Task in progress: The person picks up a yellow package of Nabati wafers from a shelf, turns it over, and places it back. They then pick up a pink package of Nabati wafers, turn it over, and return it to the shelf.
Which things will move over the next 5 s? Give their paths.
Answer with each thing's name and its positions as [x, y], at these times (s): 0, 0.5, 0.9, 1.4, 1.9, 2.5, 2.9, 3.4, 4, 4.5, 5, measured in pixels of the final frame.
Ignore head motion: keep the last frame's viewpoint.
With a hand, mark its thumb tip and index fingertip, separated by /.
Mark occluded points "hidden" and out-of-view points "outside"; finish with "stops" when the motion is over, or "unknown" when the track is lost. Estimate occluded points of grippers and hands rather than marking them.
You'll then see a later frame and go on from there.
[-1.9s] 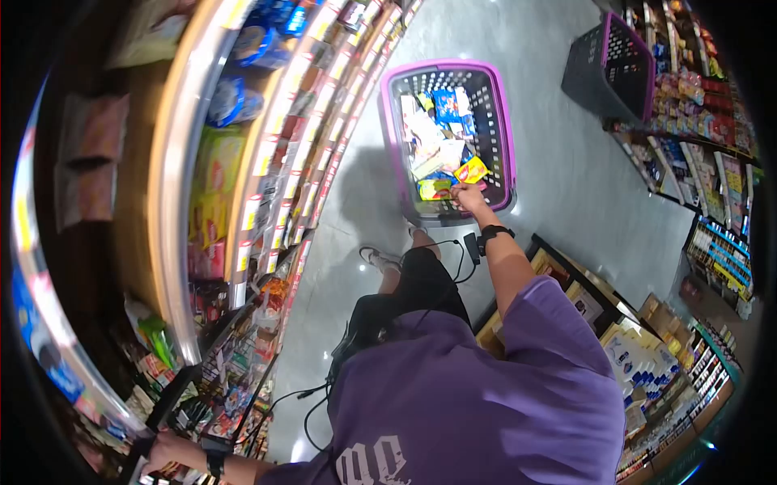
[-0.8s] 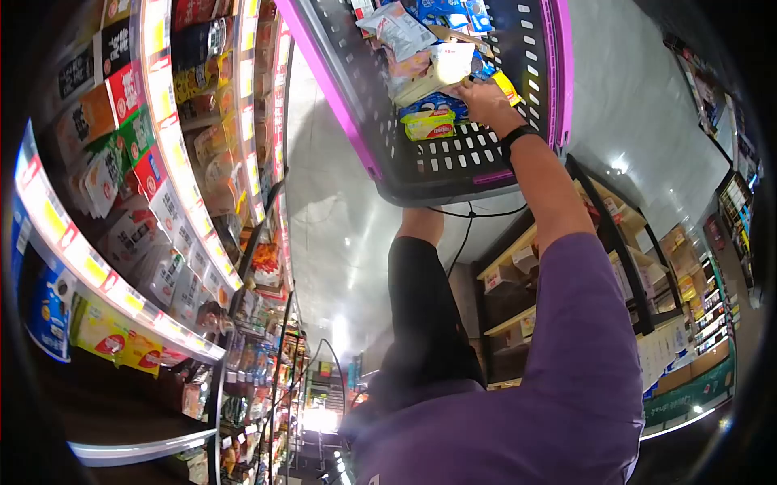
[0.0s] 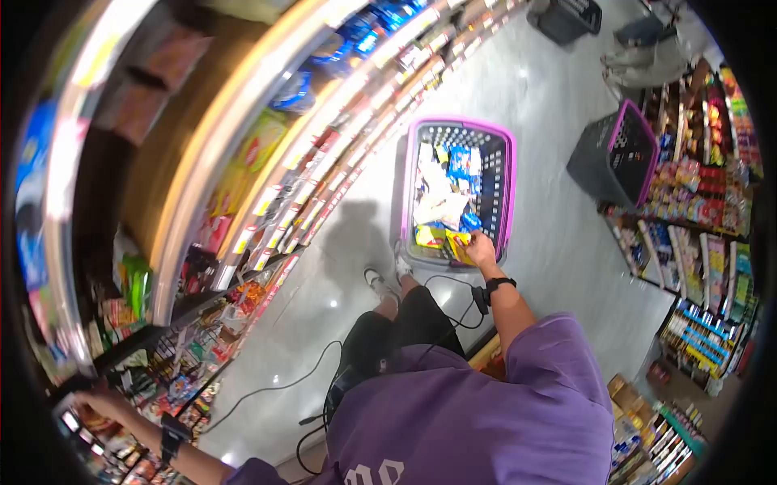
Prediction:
yellow Nabati wafer package: [460, 246] [486, 217] [469, 229] [474, 209] [396, 224] [279, 295] [259, 328] [262, 346] [269, 354] [277, 357] [273, 372]
left hand: [78, 364]/[79, 355] [83, 382]/[88, 366] [83, 378]/[85, 360] [83, 369]/[84, 366] [82, 369]/[83, 369] [120, 388]/[111, 389] [222, 375]/[209, 355] [230, 378]/[215, 355] [235, 374]/[223, 354] [244, 375]/[233, 355] [264, 395]/[245, 364]
right hand: [457, 239]/[471, 240] [495, 222]/[502, 207] [489, 231]/[491, 212] [498, 213]/[497, 202] [404, 218]/[404, 196] [268, 293]/[263, 270] [249, 336]/[240, 314] [253, 356]/[245, 334] [257, 362]/[253, 342] [266, 366]/[262, 346] [267, 386]/[255, 368]

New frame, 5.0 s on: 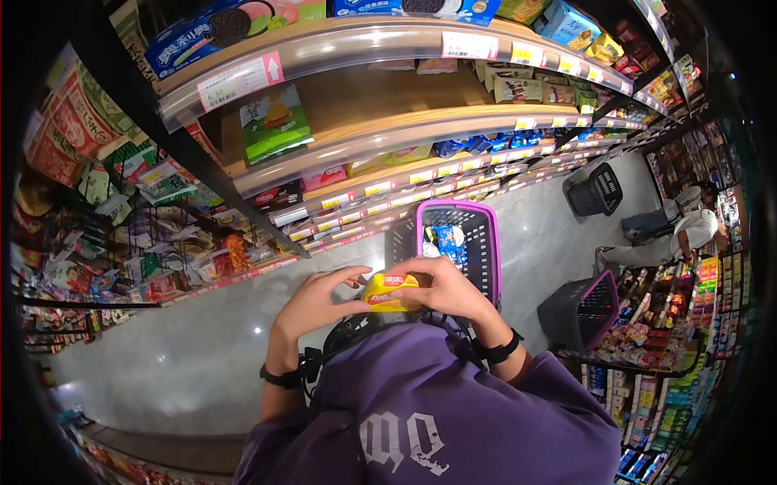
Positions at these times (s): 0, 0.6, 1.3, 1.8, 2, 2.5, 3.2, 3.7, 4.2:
yellow Nabati wafer package: [392, 291] [335, 273] hidden hidden hidden [349, 270] [371, 270] [369, 266] [359, 277]
left hand: [367, 308]/[368, 271] [327, 290]/[316, 275] unknown
right hand: [397, 293]/[392, 275] [351, 274]/[340, 249] unknown

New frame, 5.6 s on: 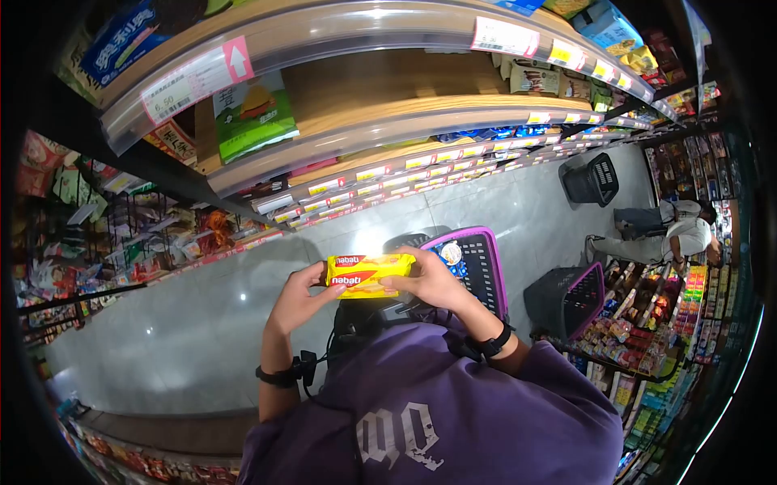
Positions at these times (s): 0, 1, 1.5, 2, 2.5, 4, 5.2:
yellow Nabati wafer package: [369, 275] [339, 289] [349, 294] [359, 289] [382, 283] [451, 226] [478, 223]
left hand: [344, 287]/[342, 279] [314, 307]/[313, 292] [324, 310]/[322, 299] [333, 303]/[330, 292] [354, 296]/[351, 286] [432, 241]/[430, 217] [462, 234]/[460, 208]
right hand: [385, 282]/[384, 265] [355, 295]/[354, 277] [364, 299]/[363, 281] [374, 294]/[374, 277] [399, 288]/[398, 271] [466, 230]/[461, 215] [489, 230]/[483, 208]

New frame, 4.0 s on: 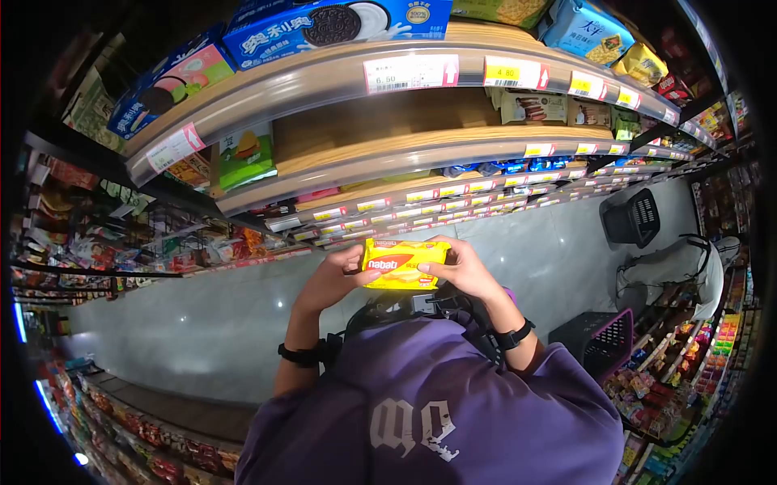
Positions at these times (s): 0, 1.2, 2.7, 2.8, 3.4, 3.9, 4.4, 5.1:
yellow Nabati wafer package: [404, 263] [439, 263] [444, 260] [444, 260] [431, 254] [420, 257] [414, 266] [414, 275]
left hand: [378, 275]/[385, 252] [416, 272]/[423, 246] [425, 269]/[431, 244] [424, 270]/[430, 244] [405, 263]/[411, 240] [394, 266]/[399, 242] [390, 278]/[395, 252] [393, 287]/[399, 263]
right hand: [420, 269]/[419, 253] [449, 270]/[450, 247] [450, 273]/[444, 257] [449, 273]/[444, 256] [476, 250]/[465, 244] [466, 256]/[458, 252] [461, 265]/[452, 260] [460, 272]/[446, 263]

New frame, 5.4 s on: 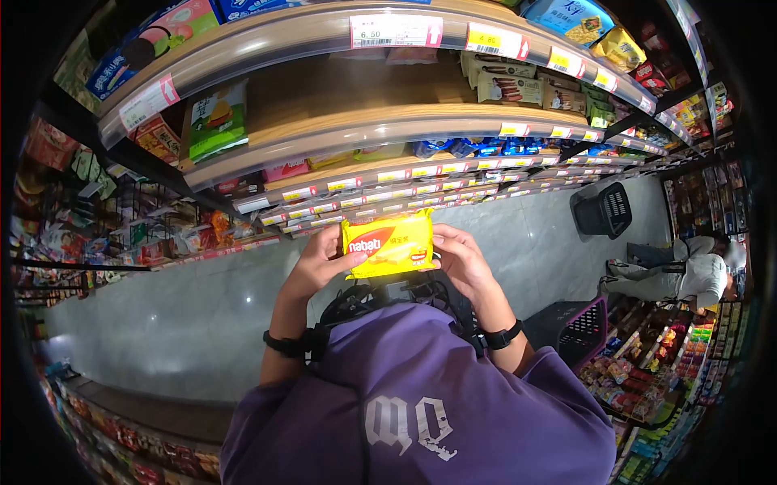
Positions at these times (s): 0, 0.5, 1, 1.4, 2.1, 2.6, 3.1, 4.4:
yellow Nabati wafer package: [388, 244] [393, 238] [402, 229] [406, 220] [383, 220] [380, 223] [386, 225] [410, 217]
left hand: [363, 256]/[368, 233] [369, 248]/[375, 225] [378, 239]/[385, 216] [383, 229]/[391, 206] [360, 228]/[366, 205] [356, 233]/[362, 209] [361, 236]/[367, 212] [389, 220]/[395, 199]
right hand: [436, 239]/[421, 231] [440, 234]/[426, 226] [447, 224]/[433, 217] [452, 217]/[439, 212] [428, 213]/[414, 206] [425, 214]/[412, 210] [432, 218]/[418, 212] [455, 216]/[441, 207]

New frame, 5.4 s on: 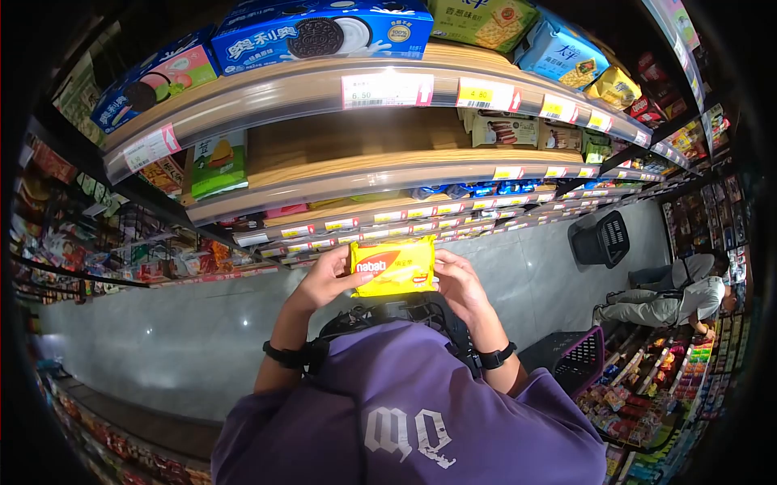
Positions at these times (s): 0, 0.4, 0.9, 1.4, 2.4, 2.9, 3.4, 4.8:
yellow Nabati wafer package: [392, 267] [391, 267] [337, 239] [317, 207] [328, 202] stops
yellow-green Nabati wafer package: hidden hidden hidden hidden [431, 381] [431, 381] [431, 381] [450, 292]
left hand: [369, 277]/[376, 253] [369, 276]/[375, 254] [324, 249]/[324, 232] [314, 213]/[309, 209] [299, 335]/[296, 330] [317, 326]/[318, 322] [348, 372]/[347, 368] [368, 283]/[371, 268]
right hand: [437, 262]/[424, 256] [436, 266]/[421, 255] [434, 261]/[422, 255] [430, 266]/[418, 263] [495, 319]/[489, 318] [458, 397]/[455, 399] [442, 383]/[440, 387] [462, 310]/[471, 301]

